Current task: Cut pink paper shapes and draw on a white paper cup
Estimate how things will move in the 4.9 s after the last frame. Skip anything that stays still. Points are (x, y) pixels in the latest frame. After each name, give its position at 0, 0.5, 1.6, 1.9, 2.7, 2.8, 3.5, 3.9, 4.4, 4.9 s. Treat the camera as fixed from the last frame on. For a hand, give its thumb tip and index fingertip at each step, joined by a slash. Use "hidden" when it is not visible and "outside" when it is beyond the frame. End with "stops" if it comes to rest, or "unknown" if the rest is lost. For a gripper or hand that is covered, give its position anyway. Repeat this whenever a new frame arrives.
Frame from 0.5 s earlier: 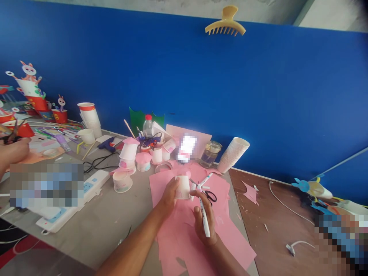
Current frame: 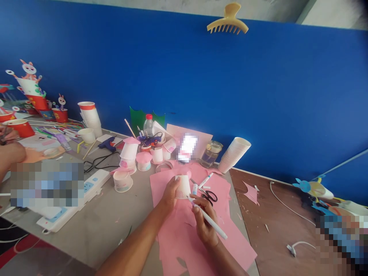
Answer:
white marker pen: (209, 219) (210, 216) (209, 212) (212, 213) (212, 211) (211, 211) (211, 209) (213, 210) stops
right hand: (196, 206)/(194, 203) (197, 203)/(193, 205) (197, 201)/(194, 203) (200, 201)/(195, 205) (199, 200)/(196, 206) (198, 200)/(195, 206) (199, 199)/(196, 204) (200, 199)/(198, 206) stops

